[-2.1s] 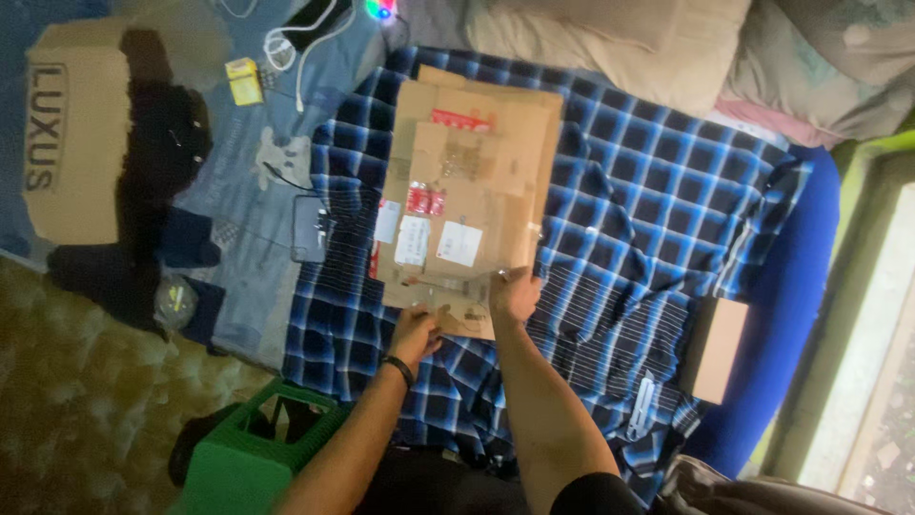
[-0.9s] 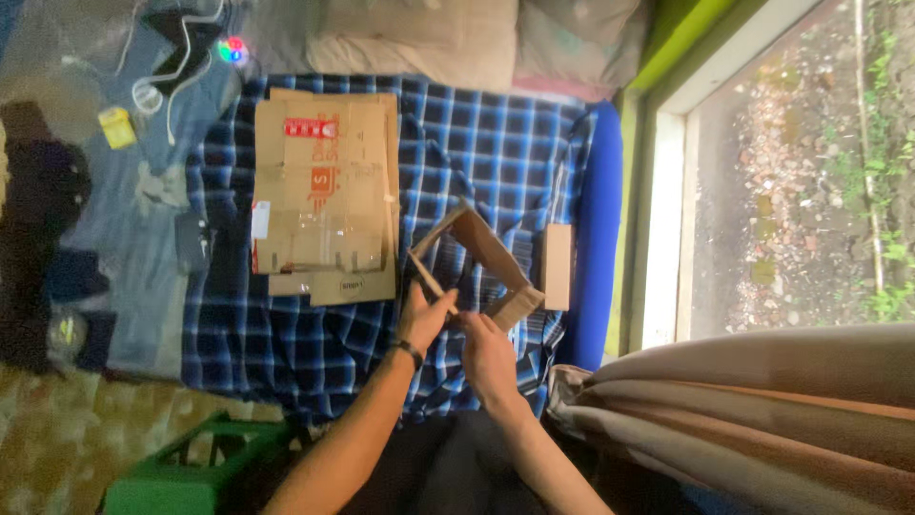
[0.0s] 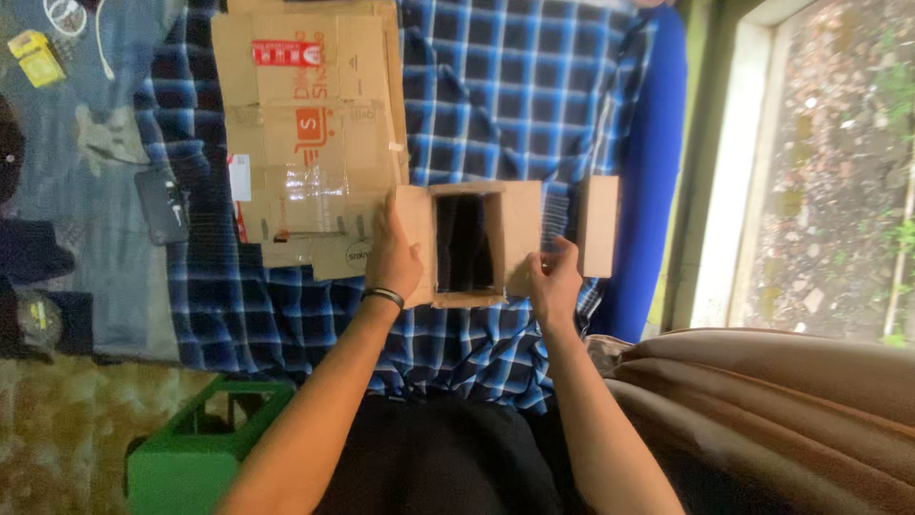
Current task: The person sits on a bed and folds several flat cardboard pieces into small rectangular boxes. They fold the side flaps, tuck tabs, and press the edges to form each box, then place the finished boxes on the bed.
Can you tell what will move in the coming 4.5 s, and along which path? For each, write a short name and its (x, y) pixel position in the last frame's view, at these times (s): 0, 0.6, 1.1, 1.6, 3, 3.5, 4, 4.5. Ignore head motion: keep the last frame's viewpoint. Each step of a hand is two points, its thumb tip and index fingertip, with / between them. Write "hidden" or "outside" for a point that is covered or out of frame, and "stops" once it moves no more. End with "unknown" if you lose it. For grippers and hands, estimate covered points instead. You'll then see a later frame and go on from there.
left hand: (419, 241)/(394, 188) (443, 231)/(459, 205) (440, 242)/(453, 220) (468, 288)/(480, 258) (461, 284)/(472, 277) (472, 257)/(481, 236) (472, 193)/(490, 189) (466, 194)/(495, 185)
right hand: (533, 251)/(558, 233) (498, 291)/(510, 261) (485, 263)/(507, 250) (523, 276)/(516, 255) (498, 284)/(495, 254) (495, 269)/(516, 230) (496, 281)/(509, 228) (496, 281)/(503, 234)

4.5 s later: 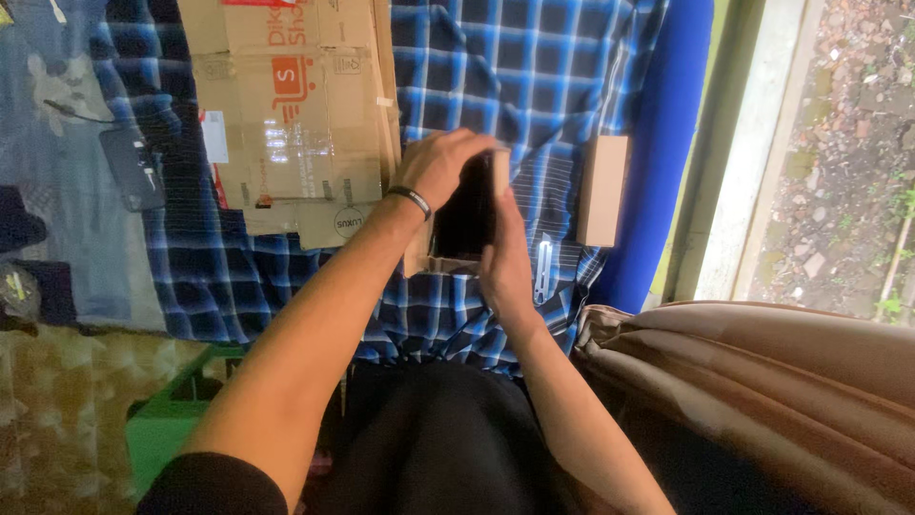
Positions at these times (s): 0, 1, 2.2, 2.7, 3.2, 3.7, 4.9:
small cardboard box with white labels: (460, 212) (463, 221) (463, 214) (459, 214) (465, 222) (474, 224) (475, 192)
left hand: (464, 152)/(496, 141) (431, 188)/(422, 156) (443, 248)/(451, 205) (447, 244)/(449, 208) (432, 243)/(413, 209) (453, 241)/(433, 205) (415, 228)/(423, 204)
right hand: (496, 249)/(505, 198) (480, 234)/(483, 197) (468, 177)/(469, 155) (461, 177)/(465, 166) (477, 208)/(513, 171) (496, 238)/(503, 215) (515, 243)/(508, 232)

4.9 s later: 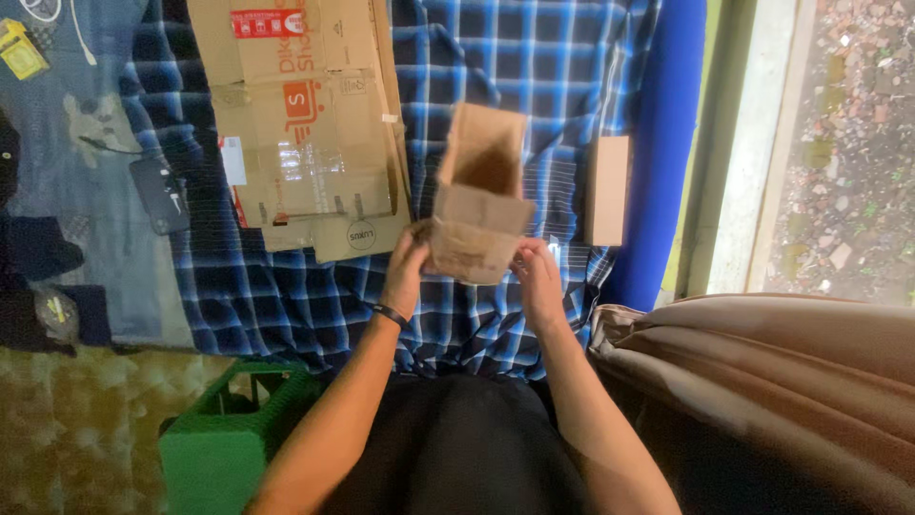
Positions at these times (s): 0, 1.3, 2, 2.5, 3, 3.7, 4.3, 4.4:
small cardboard box with white labels: (480, 197) (484, 235) (483, 230) (480, 227) stops
left hand: (422, 235)/(431, 212) (437, 261)/(419, 219) (478, 277)/(485, 259) (477, 265)/(488, 247) (478, 265)/(486, 243) (456, 210)/(473, 175) (451, 211)/(467, 174) (455, 204)/(471, 171)
right hand: (521, 246)/(514, 235) (532, 259)/(544, 233) (545, 280)/(533, 254) (518, 269)/(512, 258) (499, 277)/(495, 248) (494, 273)/(488, 244) (481, 253)/(489, 214) (482, 251)/(487, 204)

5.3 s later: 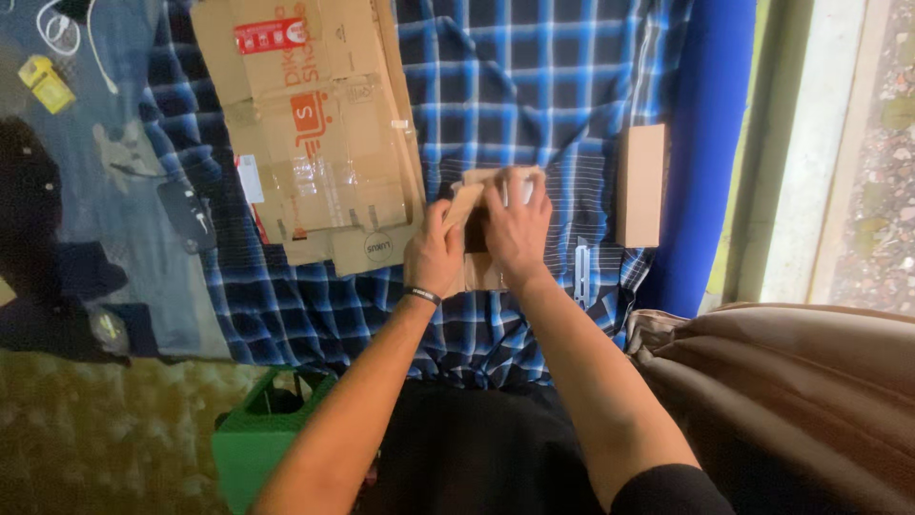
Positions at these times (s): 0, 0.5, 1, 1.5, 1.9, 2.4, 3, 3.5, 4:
small cardboard box with white labels: (492, 229) (497, 225) (503, 229) (499, 229) (502, 229) (499, 230) (495, 237) (507, 236) (516, 240)
left hand: (457, 223)/(448, 198) (458, 228)/(465, 208) (469, 225)/(468, 199) (486, 245)/(473, 203) (492, 242)/(490, 196) (489, 248)/(485, 186) (499, 286)/(509, 257) (496, 293)/(510, 276) (497, 290)/(504, 295)
right hand: (490, 208)/(489, 176) (500, 202)/(494, 173) (502, 191)/(496, 178) (504, 200)/(496, 184) (502, 200)/(496, 182) (500, 228)/(495, 192) (525, 298)/(505, 265) (533, 292)/(539, 274) (538, 283)/(544, 271)

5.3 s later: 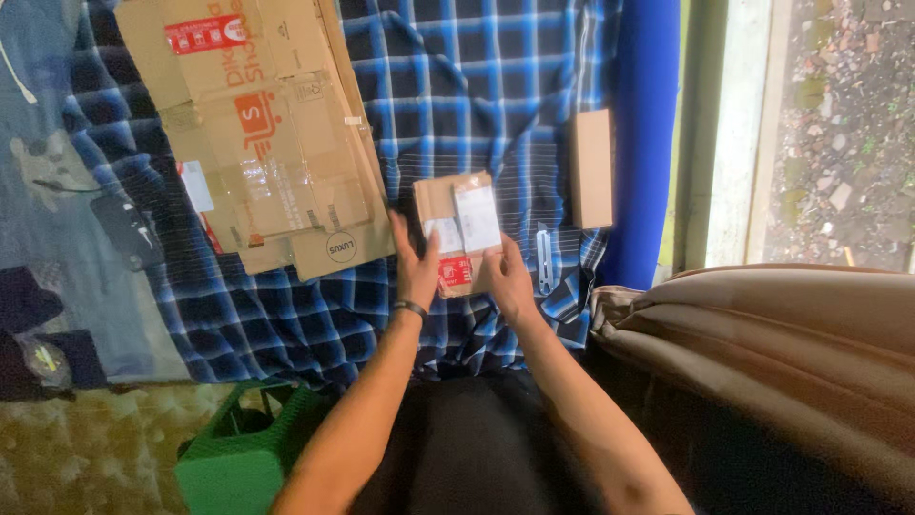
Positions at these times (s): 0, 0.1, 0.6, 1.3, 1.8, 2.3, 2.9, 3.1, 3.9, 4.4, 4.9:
small cardboard box with white labels: (459, 235) (459, 233) (559, 188) (616, 12) (601, 16) stops
larger cardboard box with orange Shopee print: (252, 120) (252, 120) (252, 120) (252, 120) (252, 120) (239, 117) (230, 153) (274, 123) (421, 229) (495, 247) (497, 191)
left hand: (445, 223)/(394, 196) (446, 214)/(411, 183) (531, 222)/(507, 182) (585, 74)/(574, 13) (470, 97)/(428, 67) (285, 216)/(263, 214) (325, 197)/(291, 192) (333, 215)/(343, 224) (360, 287)/(383, 272) (380, 281)/(399, 262) (381, 262)/(381, 241)
right hand: (484, 240)/(491, 225) (484, 240)/(493, 222) (581, 224)/(592, 213) (653, 60)/(657, 45) (580, 93)/(590, 80) (311, 189)/(330, 176) (330, 257)/(324, 215) (352, 299)/(347, 264) (542, 300)/(596, 265) (588, 281)/(594, 256) (588, 284)/(575, 264)

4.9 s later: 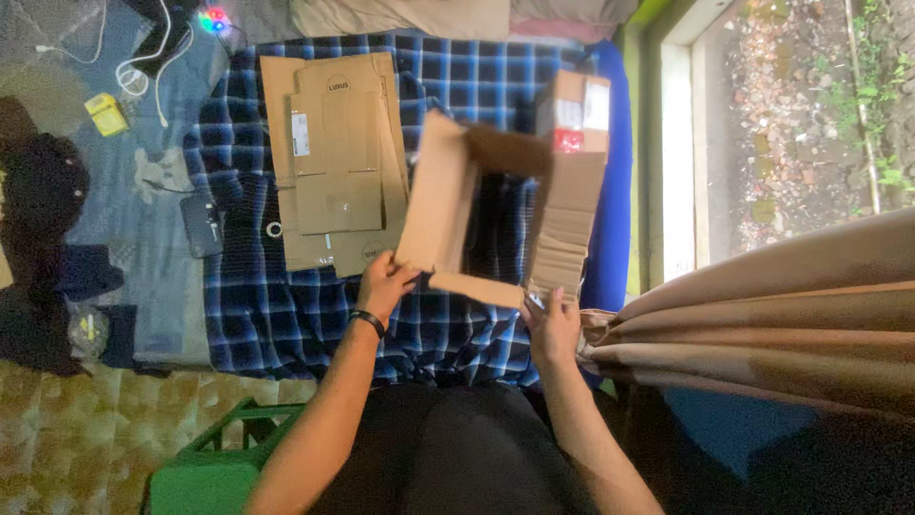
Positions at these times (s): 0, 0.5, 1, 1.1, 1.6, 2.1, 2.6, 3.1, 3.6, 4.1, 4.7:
larger cardboard box with orange Shopee print: (497, 215) (484, 214) (479, 224) (467, 224) (457, 214) (462, 213) (487, 228) (491, 218) (492, 217) (485, 219) (479, 219)
left hand: (409, 256)/(411, 243) (402, 257)/(390, 252) (391, 262)/(394, 265) (388, 261)/(391, 265) (388, 269)/(363, 249) (400, 279)/(394, 250) (422, 293)/(437, 256) (444, 290)/(455, 263) (449, 277)/(466, 255) (447, 288)/(456, 259) (442, 281)/(441, 251)
right hand: (561, 286)/(552, 276) (544, 283)/(534, 267) (547, 282)/(539, 276) (545, 282)/(538, 277) (476, 294)/(474, 270) (460, 261)/(461, 242) (464, 275)/(474, 265) (478, 271)/(472, 256) (483, 254)/(480, 235) (483, 190)/(489, 152) (472, 264)/(473, 257)

